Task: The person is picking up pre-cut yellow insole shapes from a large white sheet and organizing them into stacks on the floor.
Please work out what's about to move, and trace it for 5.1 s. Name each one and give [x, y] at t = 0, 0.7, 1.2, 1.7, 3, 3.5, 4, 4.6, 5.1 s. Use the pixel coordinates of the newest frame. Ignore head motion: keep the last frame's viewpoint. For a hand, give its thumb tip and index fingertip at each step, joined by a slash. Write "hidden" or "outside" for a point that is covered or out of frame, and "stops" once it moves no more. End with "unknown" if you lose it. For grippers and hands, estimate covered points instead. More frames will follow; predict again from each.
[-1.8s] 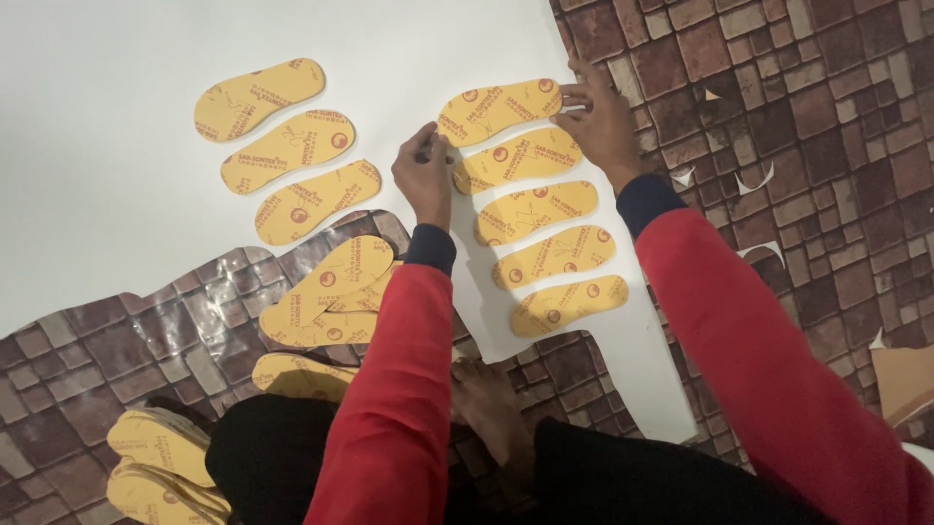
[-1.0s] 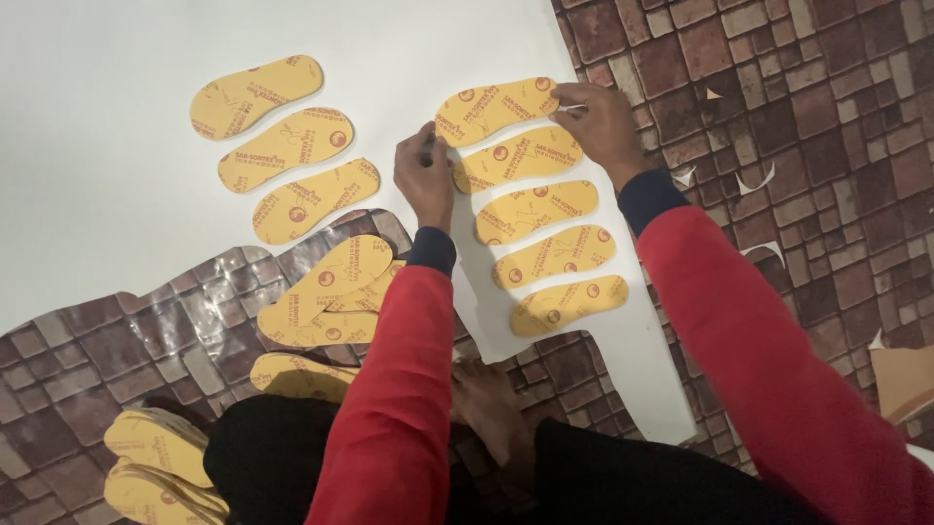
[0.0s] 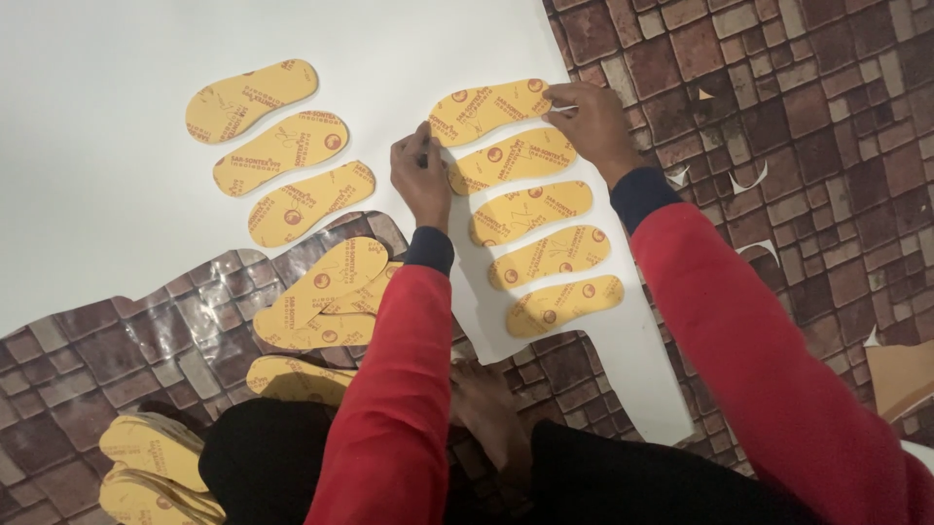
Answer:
yellow printed insole: [311, 203] [311, 203] [311, 203] [311, 203] [333, 244] [347, 200] [351, 202] [357, 190] [358, 187]
left hand: [429, 139]/[422, 122] [446, 212]/[441, 192] [467, 260]/[460, 235] [329, 251]/[322, 238] [303, 266]/[275, 258] [299, 236]/[273, 226] [288, 232]/[273, 220] [304, 230]/[278, 212] [301, 225]/[283, 209]
right hand: [544, 115]/[545, 92] [606, 145]/[601, 113] [588, 194]/[570, 163] [488, 169]/[476, 155] [375, 247]/[372, 239] [400, 216]/[398, 165] [402, 185]/[403, 173] [417, 204]/[406, 150] [421, 200]/[402, 171]

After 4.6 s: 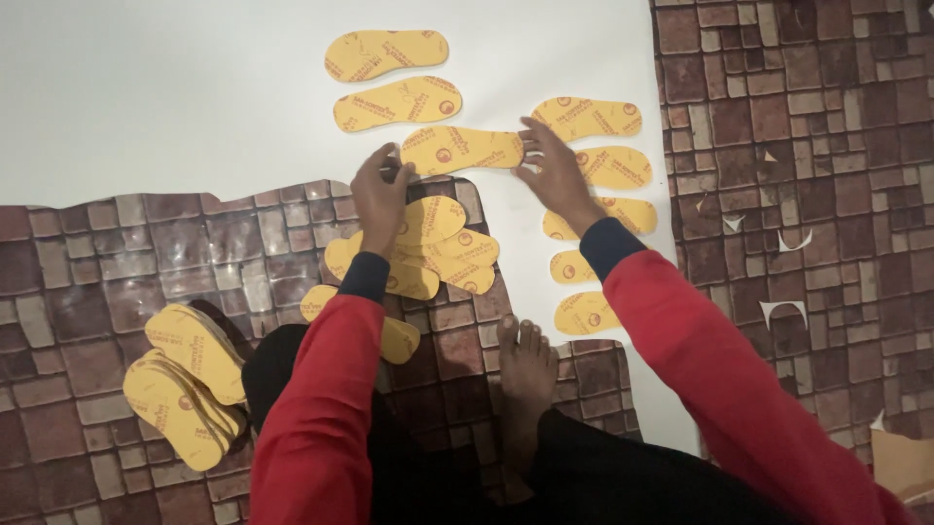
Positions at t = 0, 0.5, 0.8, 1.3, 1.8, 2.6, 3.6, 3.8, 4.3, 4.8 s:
yellow printed insole: [461, 149] [461, 147] [461, 148] [460, 148] [460, 149] [459, 149] [429, 273] stops
yellow printed insole: [398, 104] [398, 104] [398, 104] [398, 104] [398, 104] [398, 104] [398, 104] [398, 104] [401, 102] [462, 132]
left hand: [411, 166]/[392, 145] [409, 162]/[396, 144] [408, 161]/[396, 145] [407, 159]/[396, 140] [407, 164]/[395, 147] [405, 163]/[394, 146] [376, 214]/[373, 216] [357, 155]/[338, 135] [364, 132]/[332, 113] [404, 133]/[399, 135]
right hand: [516, 171]/[524, 120] [517, 171]/[511, 140] [516, 172]/[513, 135] [515, 172]/[510, 138] [516, 172]/[511, 143] [516, 172]/[508, 143] [460, 197]/[448, 184] [458, 123]/[461, 94] [450, 112]/[461, 85] [505, 135]/[513, 110]

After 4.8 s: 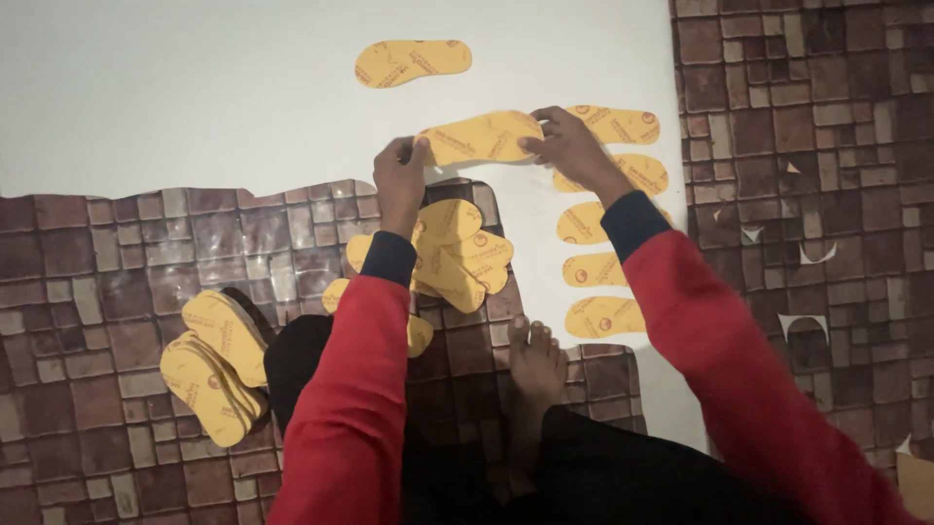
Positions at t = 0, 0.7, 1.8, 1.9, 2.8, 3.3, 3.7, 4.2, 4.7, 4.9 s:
left hand: [424, 138]/[420, 140] [431, 162]/[420, 144] [431, 163]/[422, 146] [429, 161]/[420, 144] [428, 162]/[422, 146] [425, 158]/[420, 142] [427, 159]/[422, 142] [427, 160]/[421, 143] [430, 157]/[423, 140] [426, 151]/[423, 141]
right hand: [520, 142]/[530, 118] [530, 176]/[526, 145] [534, 174]/[532, 145] [534, 174]/[531, 146] [533, 180]/[530, 154] [534, 180]/[531, 153] [533, 180]/[530, 154] [533, 180]/[529, 154] [536, 177]/[533, 151] [537, 176]/[536, 148]

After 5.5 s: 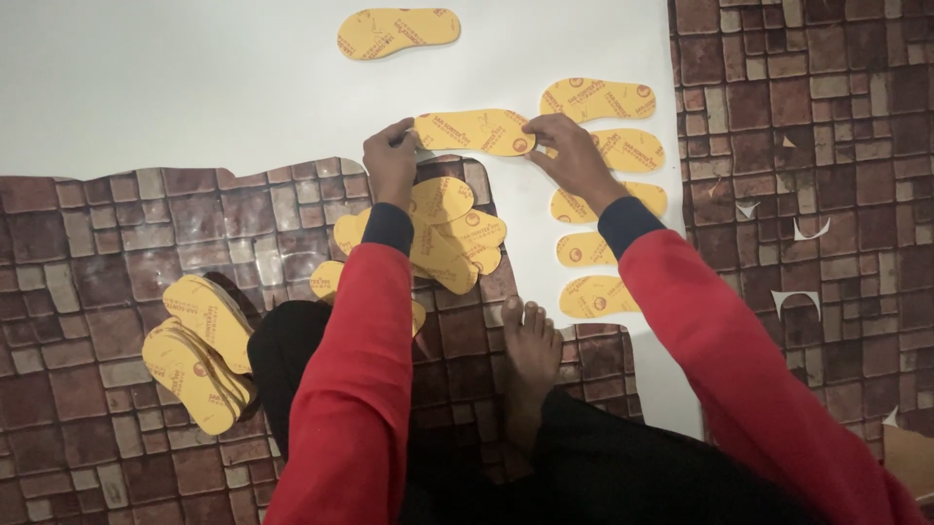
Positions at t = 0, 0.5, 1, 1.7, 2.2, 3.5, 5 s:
yellow printed insole: [438, 255] [438, 255] [438, 255] [438, 255] [428, 253] [470, 131] [478, 71]
left hand: [416, 135]/[411, 120] [413, 149]/[404, 138] [364, 79]/[355, 68] [433, 197]/[432, 178] [406, 237]/[400, 194] [426, 138]/[405, 116] [423, 95]/[411, 76]
right hand: [526, 157]/[524, 129] [537, 153]/[515, 132] [519, 139]/[505, 127] [466, 207]/[461, 180] [441, 251]/[444, 231] [514, 148]/[529, 108] [523, 102]/[530, 68]

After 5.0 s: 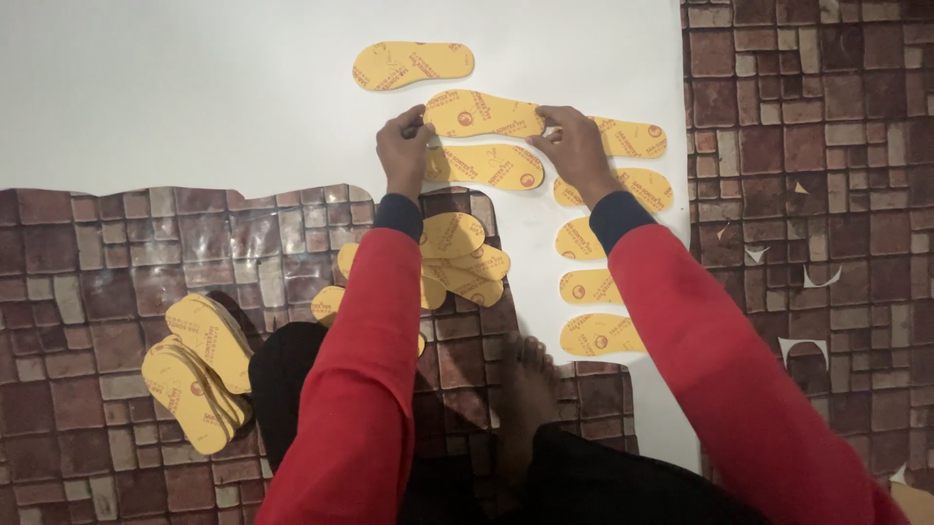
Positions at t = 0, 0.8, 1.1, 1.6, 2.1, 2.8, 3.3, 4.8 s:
left hand: [432, 127]/[421, 108] [431, 126]/[422, 110] [430, 125]/[421, 108] [427, 125]/[424, 109] [426, 126]/[424, 112] [426, 129]/[425, 111] [428, 124]/[424, 108] [388, 77]/[359, 72]
right hand: [531, 140]/[539, 107] [532, 140]/[535, 113] [533, 138]/[535, 113] [532, 136]/[534, 113] [534, 137]/[535, 114] [536, 134]/[537, 109] [534, 136]/[536, 112] [508, 112]/[503, 92]

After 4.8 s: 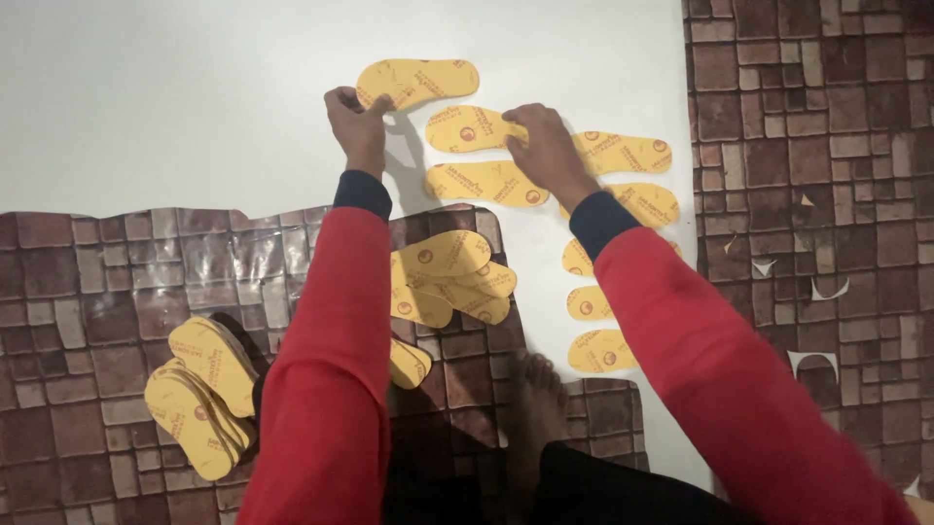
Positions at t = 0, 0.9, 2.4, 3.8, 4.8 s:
yellow printed insole: [417, 82] [445, 265] [458, 306] hidden hidden
yellow printed insole: [435, 258] hidden [491, 246] [624, 90] [626, 90]
left hand: [386, 100]/[356, 96] [398, 265]/[385, 261] [444, 267]/[421, 242] [570, 99]/[565, 81] [568, 103]/[563, 84]
right hand: [509, 136]/[504, 115] [486, 293]/[486, 242] [549, 243]/[554, 217] [668, 118]/[672, 89] [669, 116]/[671, 94]

